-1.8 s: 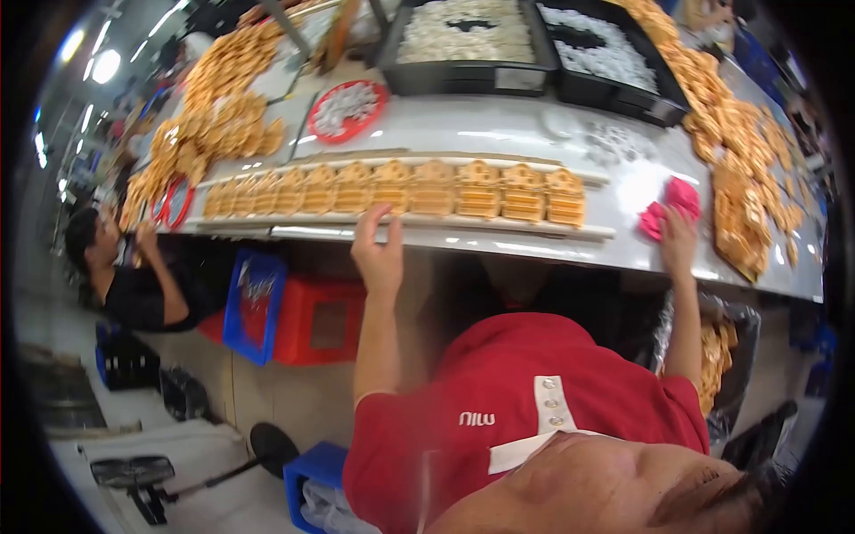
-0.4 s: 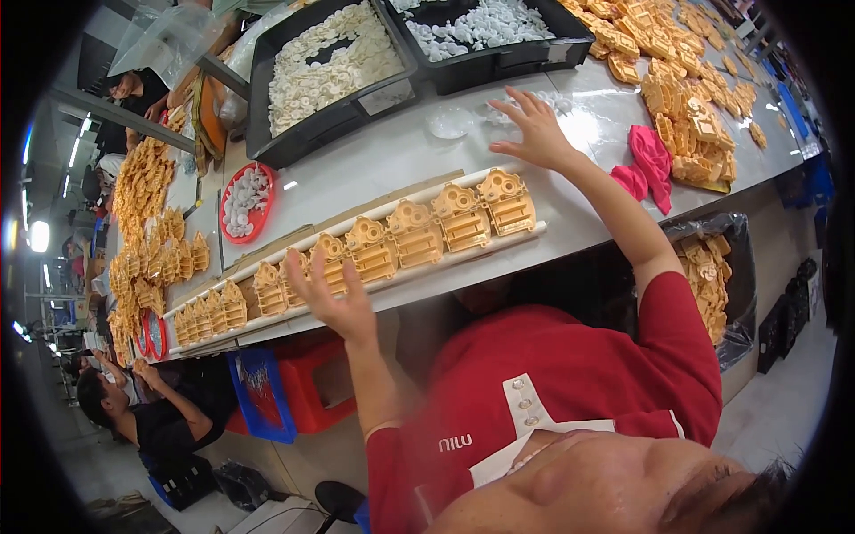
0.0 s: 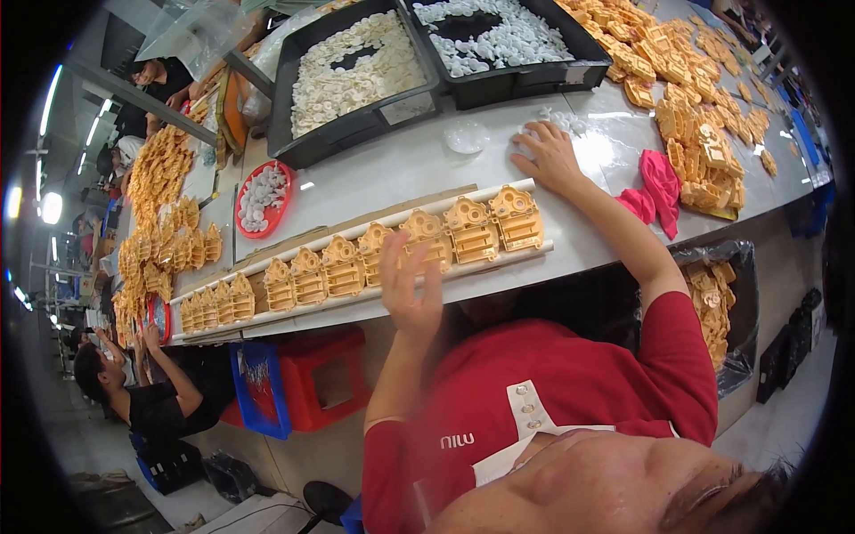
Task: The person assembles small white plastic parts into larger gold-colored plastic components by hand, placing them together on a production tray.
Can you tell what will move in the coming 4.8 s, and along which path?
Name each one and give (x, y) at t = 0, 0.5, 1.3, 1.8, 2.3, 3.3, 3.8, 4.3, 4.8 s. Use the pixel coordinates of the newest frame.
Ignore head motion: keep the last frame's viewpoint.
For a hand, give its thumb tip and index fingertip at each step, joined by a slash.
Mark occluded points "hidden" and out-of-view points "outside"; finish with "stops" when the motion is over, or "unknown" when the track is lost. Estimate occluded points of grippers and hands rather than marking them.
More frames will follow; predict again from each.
handful of white plastic gears: (545, 131) (548, 135) (554, 146) (526, 156) (479, 197) (454, 219) (456, 228) (445, 254) (446, 257)
white plastic gear: hidden hidden hidden hidden (495, 179) (467, 120) (498, 90) (529, 193) (526, 197)
left hand: (432, 262)/(424, 245) (511, 252)/(514, 236) (529, 121)/(551, 119) (496, 138)/(522, 130) (447, 180)/(471, 164) (421, 199)/(443, 186) (426, 209)/(447, 193) (414, 234)/(440, 218) (416, 238)/(441, 222)
right hand: (518, 157)/(520, 140) (525, 152)/(528, 138) (567, 128)/(555, 124) (573, 155)/(572, 142) (515, 185)/(510, 176) (469, 117)/(469, 117) (502, 99)/(493, 101) (539, 190)/(538, 193) (532, 191)/(539, 197)

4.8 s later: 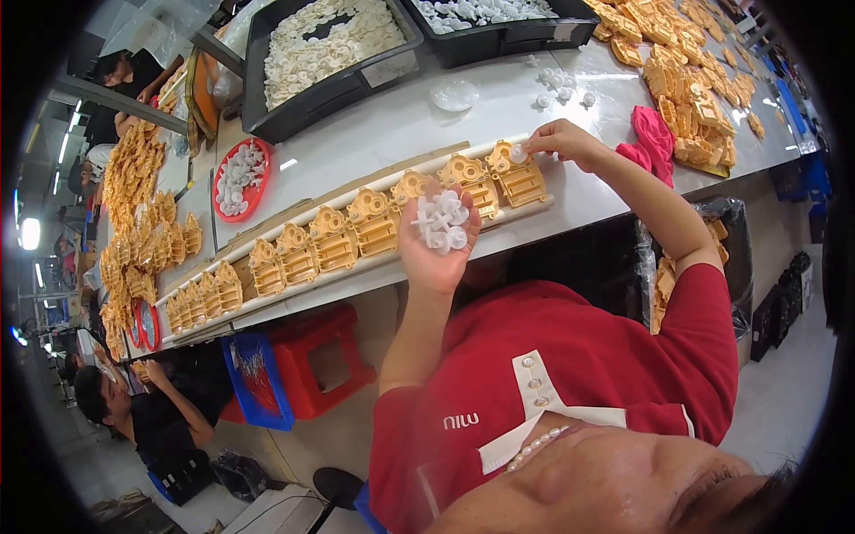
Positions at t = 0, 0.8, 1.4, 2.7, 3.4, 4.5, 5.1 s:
handful of white plastic gears: (441, 220) (447, 220) (467, 213) (455, 219) (421, 240) (441, 224) (450, 219)
white plastic gear: hidden hidden (468, 186) (468, 57) (472, 161) hidden (472, 170)
white plastic gear: hidden hidden hidden hidden hidden (441, 205) (457, 129)
left hand: (408, 202)/(434, 183) (415, 199)/(439, 182) (439, 187)/(462, 171) (426, 195)/(451, 179) (393, 221)/(413, 202) (412, 201)/(434, 182) (420, 197)/(445, 179)
right hand: (525, 147)/(531, 153) (520, 157)/(520, 150) (496, 185)/(483, 175) (474, 61)/(470, 67) (478, 154)/(478, 153) (469, 205)/(458, 199) (478, 128)/(471, 123)

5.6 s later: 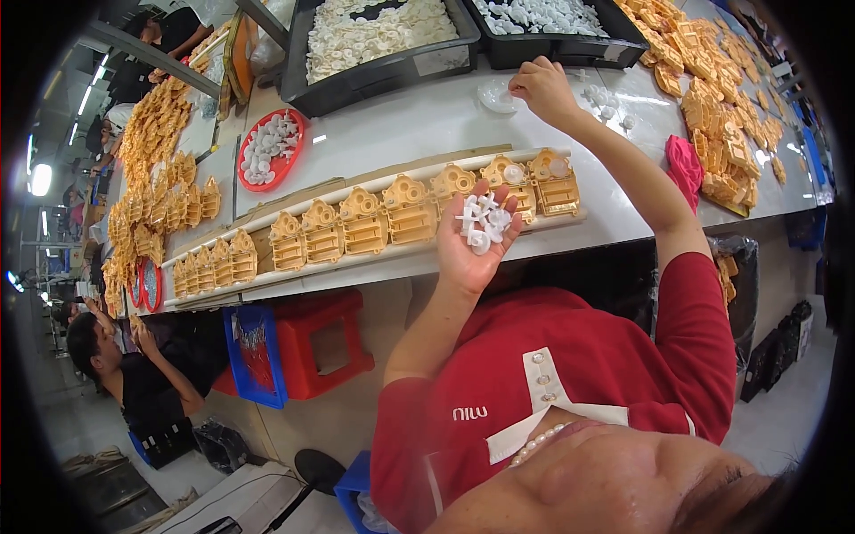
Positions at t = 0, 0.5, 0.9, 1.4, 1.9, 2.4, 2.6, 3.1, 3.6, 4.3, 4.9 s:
handful of white plastic gears: (484, 222) (477, 224) (440, 241) (442, 244) (445, 242) (463, 227) (476, 224) (472, 231) (473, 228) (447, 246) (425, 264)
white plastic gear: (508, 93) (538, 56) (477, 158) (462, 180) stops
white plastic gear: hidden hidden hidden hidden hidden (478, 217) (490, 205) (522, 88) (509, 83) (447, 120) (419, 187)
left hand: (456, 196)/(483, 182) (451, 199)/(476, 186) (412, 221)/(435, 203) (414, 224)/(439, 206) (418, 221)/(442, 203) (436, 204)/(463, 185) (447, 200)/(476, 185) (449, 206)/(476, 191) (451, 204)/(478, 190) (423, 224)/(448, 207) (399, 244)/(423, 224)
right hand: (517, 89)/(515, 91) (537, 65)/(524, 66) (482, 149)/(484, 152) (468, 173)/(467, 165) (465, 163)/(469, 154) (497, 220)/(492, 209) (511, 212)/(506, 203) (528, 83)/(526, 83) (517, 83)/(515, 83) (457, 125)/(453, 126) (420, 180)/(425, 174)

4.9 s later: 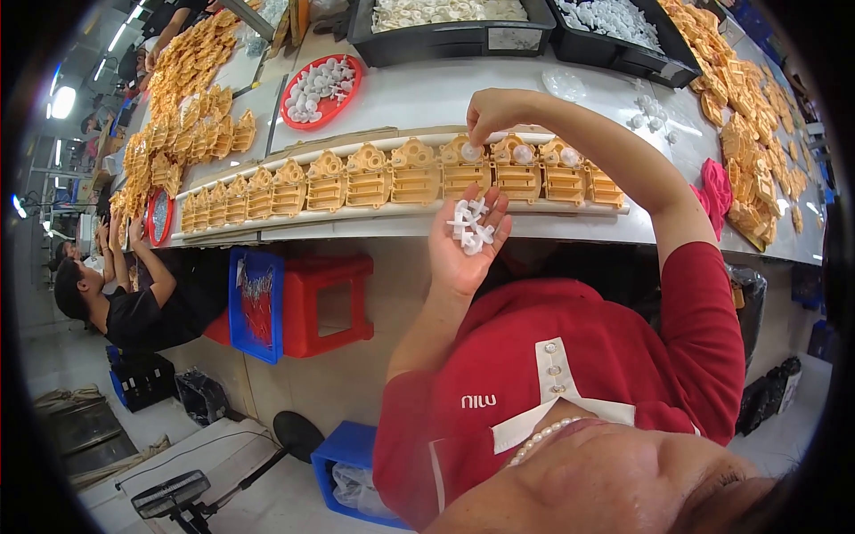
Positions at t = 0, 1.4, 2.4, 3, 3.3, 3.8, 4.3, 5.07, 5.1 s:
handful of white plastic gears: (470, 226) (517, 209) (494, 215) (449, 228) (450, 224) (451, 218) (503, 203) (509, 208) (509, 208)
white plastic gear: hidden (572, 84) (488, 90) (423, 153) stops
white plastic gear: hidden hidden hidden hidden hidden hidden (514, 193) (574, 79) (571, 79)
left hand: (448, 201)/(475, 186) (503, 177)/(529, 167) (475, 183)/(502, 171) (425, 203)/(451, 185) unknown
right hand: (477, 144)/(481, 140) (579, 80)/(580, 82) (501, 95)/(489, 95) (428, 147)/(428, 142) (426, 150)/(433, 140) (446, 161)/(439, 157) (531, 199)/(530, 191) (578, 74)/(578, 73) (577, 74)/(577, 73)

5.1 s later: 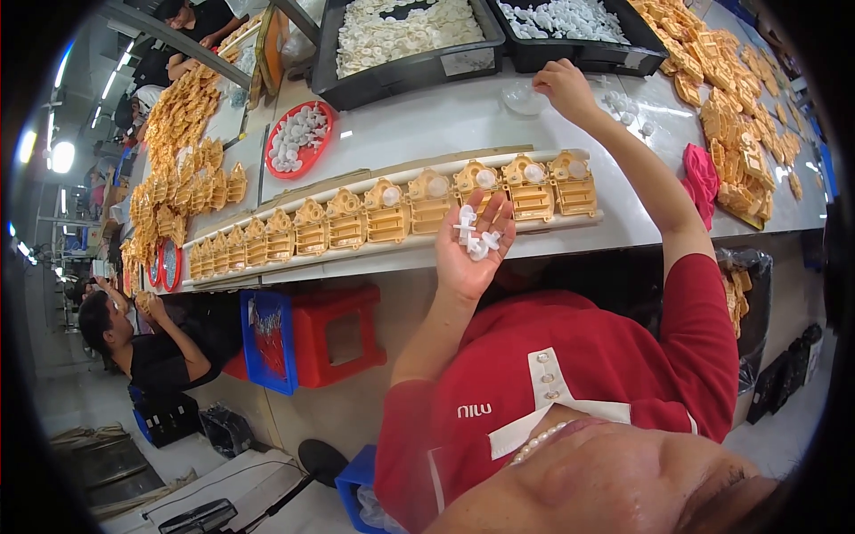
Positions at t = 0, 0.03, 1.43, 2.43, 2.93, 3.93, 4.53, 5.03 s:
handful of white plastic gears: (476, 235) (476, 234) (409, 264) (420, 257) (422, 257) (419, 251) (493, 243) (491, 245)
white plastic gear: (533, 91) (530, 91) (353, 200) stops
white plastic gear: hidden hidden hidden hidden hidden (399, 233) (509, 124) (519, 95)
left hand: (456, 206)/(478, 192) (455, 206)/(478, 192) (382, 244)/(401, 223) (393, 235)/(413, 213) (395, 236)/(414, 215) (389, 228)/(410, 208) (471, 210)/(498, 199) (471, 212)/(496, 200)
right hand: (538, 84)/(538, 83) (536, 84)/(536, 83) (356, 193)/(362, 185) (367, 191)/(353, 193) (352, 203)/(353, 195) (399, 221)/(392, 215) (518, 123)/(516, 122) (524, 91)/(523, 92)

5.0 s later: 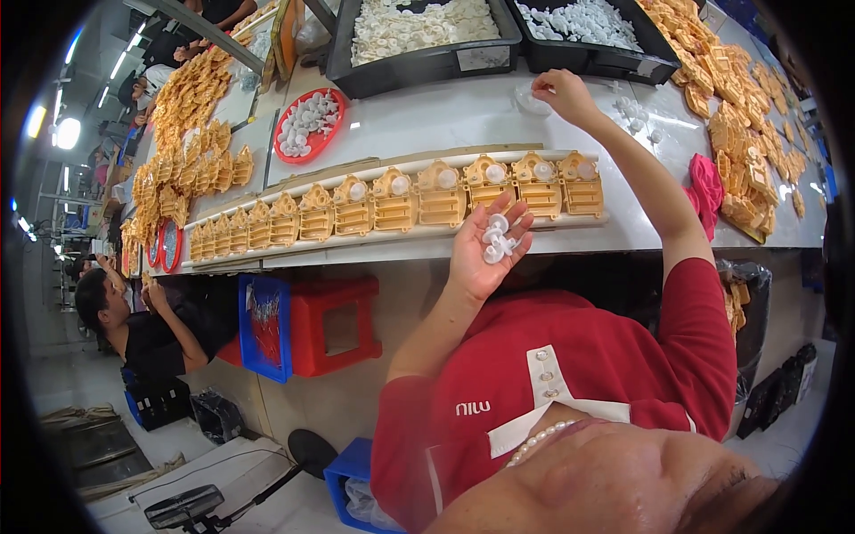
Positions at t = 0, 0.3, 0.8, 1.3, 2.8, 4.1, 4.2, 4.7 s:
handful of white plastic gears: (498, 239) (495, 240) (464, 247) (425, 262) (418, 256) (417, 240) (434, 236) (478, 243)
white plastic gear: (533, 95) (552, 71) (374, 149) (326, 193) (321, 197) stops
white plastic gear: hidden hidden hidden hidden hidden (409, 219) (427, 215) (511, 119)
left hand: (480, 206)/(505, 195) (477, 207)/(502, 196) (445, 219)/(467, 204) (400, 239)/(419, 219) (392, 233)/(409, 213) (381, 217)/(410, 196) (403, 210)/(428, 190) (461, 204)/(487, 188)
right hand: (538, 91)/(538, 92) (552, 80)/(547, 79) (385, 147)/(382, 142) (330, 187)/(337, 176) (320, 195)/(326, 185) (413, 214)/(408, 213) (433, 206)/(426, 204) (522, 118)/(519, 117)

